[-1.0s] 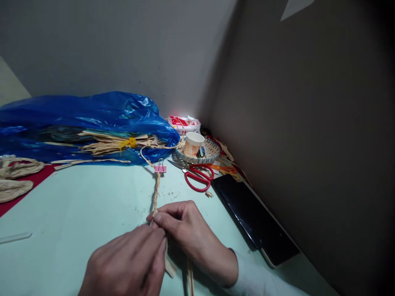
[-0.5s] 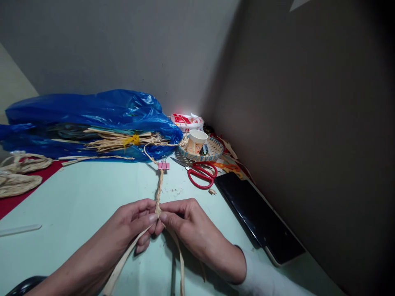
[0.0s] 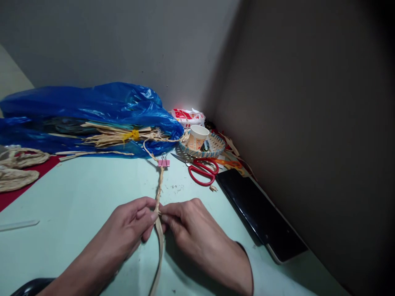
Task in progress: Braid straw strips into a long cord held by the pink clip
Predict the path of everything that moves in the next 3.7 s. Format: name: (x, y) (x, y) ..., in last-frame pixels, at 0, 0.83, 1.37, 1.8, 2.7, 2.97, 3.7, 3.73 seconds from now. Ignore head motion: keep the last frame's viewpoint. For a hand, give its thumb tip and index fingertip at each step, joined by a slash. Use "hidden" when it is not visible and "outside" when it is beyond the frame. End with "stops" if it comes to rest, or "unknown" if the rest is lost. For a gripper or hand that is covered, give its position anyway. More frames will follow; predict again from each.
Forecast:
left hand: (166, 209)/(160, 213) (161, 215)/(157, 214) (160, 213)/(154, 209) (154, 221)/(149, 239) (165, 219)/(160, 230) (162, 218)/(156, 235) (160, 216)/(147, 237) (160, 217)/(146, 238)
right hand: (168, 218)/(169, 237) (162, 209)/(161, 222) (156, 212)/(160, 231) (159, 213)/(159, 230) (155, 218)/(152, 240) (159, 219)/(159, 246) (163, 251)/(155, 243) (161, 254)/(152, 243)

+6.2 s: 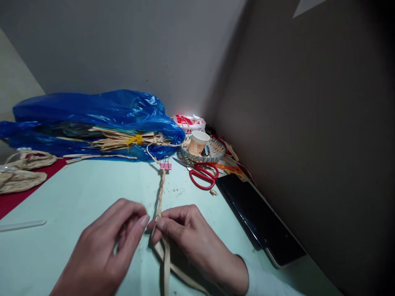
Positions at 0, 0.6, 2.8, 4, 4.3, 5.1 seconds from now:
right hand: (154, 221)/(153, 245) (164, 232)/(166, 255) (153, 234)/(156, 235) (166, 234)/(171, 253) (162, 245)/(158, 253) (156, 227)/(159, 248)

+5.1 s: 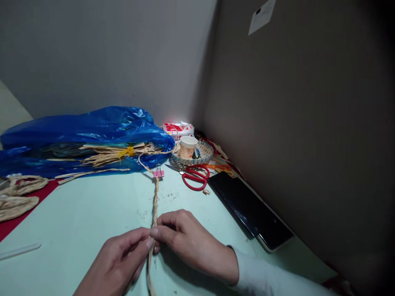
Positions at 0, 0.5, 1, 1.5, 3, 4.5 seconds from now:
right hand: (151, 232)/(156, 251) (155, 233)/(161, 253) (148, 237)/(148, 259) (159, 241)/(160, 262) (147, 240)/(154, 252) (144, 235)/(152, 262)

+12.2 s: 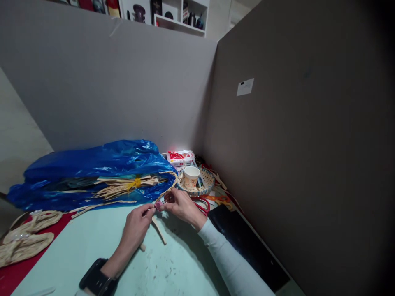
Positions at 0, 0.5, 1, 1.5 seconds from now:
braided straw cord: (169, 189) (168, 190) (162, 187) (152, 188)
left hand: (157, 207)/(159, 210) (157, 207)/(159, 207) (160, 211)/(163, 215) (165, 212)/(160, 224)

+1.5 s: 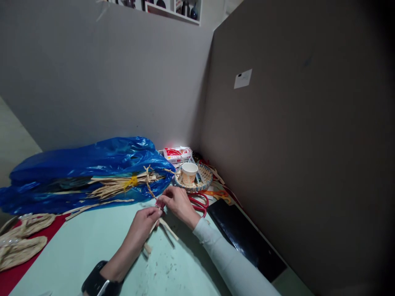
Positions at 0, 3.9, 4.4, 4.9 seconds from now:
braided straw cord: (149, 186) hidden (168, 196) (169, 195)
right hand: (160, 198)/(160, 203) (140, 177)/(139, 179) (147, 174)/(147, 175) (156, 162)/(153, 163)

